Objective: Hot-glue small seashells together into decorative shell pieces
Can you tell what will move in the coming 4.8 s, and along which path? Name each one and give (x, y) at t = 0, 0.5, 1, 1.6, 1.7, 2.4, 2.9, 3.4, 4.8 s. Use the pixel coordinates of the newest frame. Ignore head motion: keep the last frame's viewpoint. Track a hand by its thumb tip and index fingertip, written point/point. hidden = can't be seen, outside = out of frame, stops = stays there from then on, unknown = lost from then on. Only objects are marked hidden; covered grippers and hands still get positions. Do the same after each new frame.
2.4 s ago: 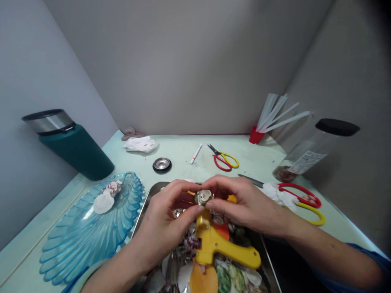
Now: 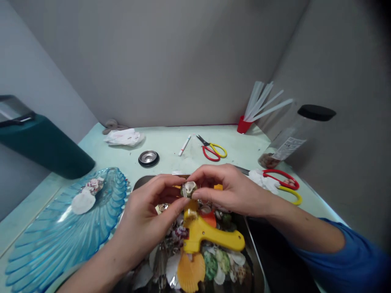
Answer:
left hand: (186, 201)/(188, 183) (185, 200)/(189, 183) (185, 199)/(190, 181) (186, 197)/(189, 181) (187, 196)/(189, 180) (171, 200)/(172, 205) (171, 206)/(175, 204) (179, 203)/(182, 184) (180, 200)/(185, 181)

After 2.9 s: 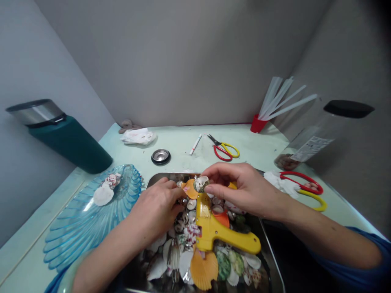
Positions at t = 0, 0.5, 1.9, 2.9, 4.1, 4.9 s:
left hand: (183, 203)/(187, 201) (192, 200)/(195, 182) (193, 197)/(199, 179) (196, 199)/(201, 179) (197, 197)/(199, 182) (196, 196)/(198, 183)

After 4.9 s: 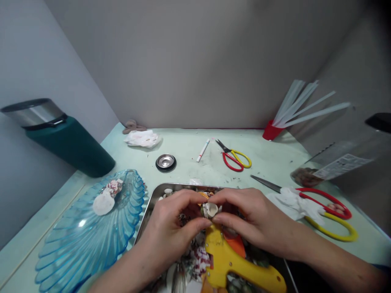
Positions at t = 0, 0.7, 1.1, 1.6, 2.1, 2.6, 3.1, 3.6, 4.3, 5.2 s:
small green and white seashell cluster: (210, 210) (211, 212) (212, 213) (212, 216) (212, 214) (212, 213) (210, 210) (200, 198) (183, 183) (183, 186)
yellow hot glue gun: (224, 259) (224, 259) (224, 259) (224, 259) (224, 259) (224, 259) (224, 259) (224, 259) (241, 227) (244, 203)
left hand: (208, 219)/(210, 204) (210, 223)/(213, 202) (210, 223)/(213, 204) (212, 228)/(214, 208) (206, 226)/(212, 207) (208, 225)/(211, 204) (205, 221)/(210, 202) (201, 206)/(194, 190) (186, 188)/(178, 175) (187, 195)/(180, 176)
right hand: (218, 216)/(209, 209) (218, 219)/(214, 215) (219, 220)/(215, 216) (220, 223)/(214, 217) (220, 222)/(213, 215) (219, 219)/(214, 214) (220, 216)/(208, 210) (241, 270)/(243, 248) (258, 246)/(247, 230) (235, 241)/(220, 229)

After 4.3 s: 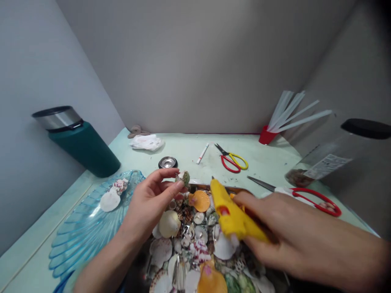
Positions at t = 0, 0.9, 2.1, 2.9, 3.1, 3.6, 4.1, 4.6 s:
small green and white seashell cluster: (183, 178) (183, 182) (185, 184) stops
yellow hot glue gun: (233, 217) (236, 194) (236, 191) (232, 194) (233, 191) stops
left hand: (185, 181)/(179, 172) (187, 189)/(180, 173) (187, 191)/(182, 173) (186, 192)/(186, 175) stops
right hand: (248, 232)/(240, 221) (227, 226)/(214, 217) (226, 221)/(214, 213) (223, 222)/(213, 217) (223, 219)/(214, 214) stops

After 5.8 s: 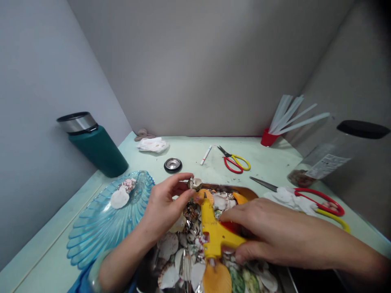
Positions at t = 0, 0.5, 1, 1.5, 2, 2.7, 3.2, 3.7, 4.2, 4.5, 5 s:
small green and white seashell cluster: (195, 183) (212, 204) (213, 211) (227, 228) (231, 236) (233, 246) (230, 241) (204, 222) (204, 222) (205, 226) (206, 226)
black smartphone: (305, 281) (305, 281) (305, 281) (305, 281) (305, 281) (305, 281) (305, 281) (305, 281) outside outside hidden
left hand: (194, 190)/(194, 177) (208, 212)/(211, 194) (210, 222)/(214, 202) (223, 241)/(225, 214) (230, 255)/(228, 219) (237, 270)/(228, 227) (234, 265)/(221, 223) (204, 241)/(196, 204) (205, 240)/(197, 203) (205, 247)/(198, 207) (208, 244)/(201, 207)
right hand: (235, 256)/(238, 240) (219, 214)/(214, 205) (222, 222)/(215, 215) (239, 241)/(231, 234) (243, 254)/(236, 241) (244, 262)/(237, 246) (240, 258)/(233, 243) (265, 268)/(249, 212) outside outside/(345, 278) outside/(268, 244)

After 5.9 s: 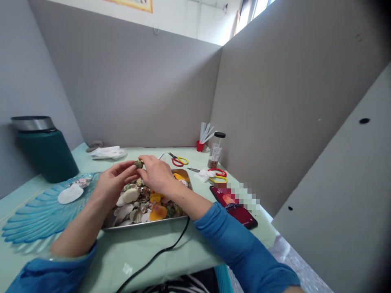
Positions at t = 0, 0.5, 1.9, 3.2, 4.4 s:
small green and white seashell cluster: (139, 164) (138, 165) (139, 169) (140, 166) (145, 171)
left hand: (137, 167)/(135, 163) (135, 166)/(136, 167) (138, 169)/(136, 169) (139, 171)/(139, 161) (145, 176)/(144, 170)
right hand: (137, 170)/(137, 160) (134, 171)/(135, 160) (141, 173)/(135, 165) (142, 171)/(136, 164) (146, 173)/(144, 174)

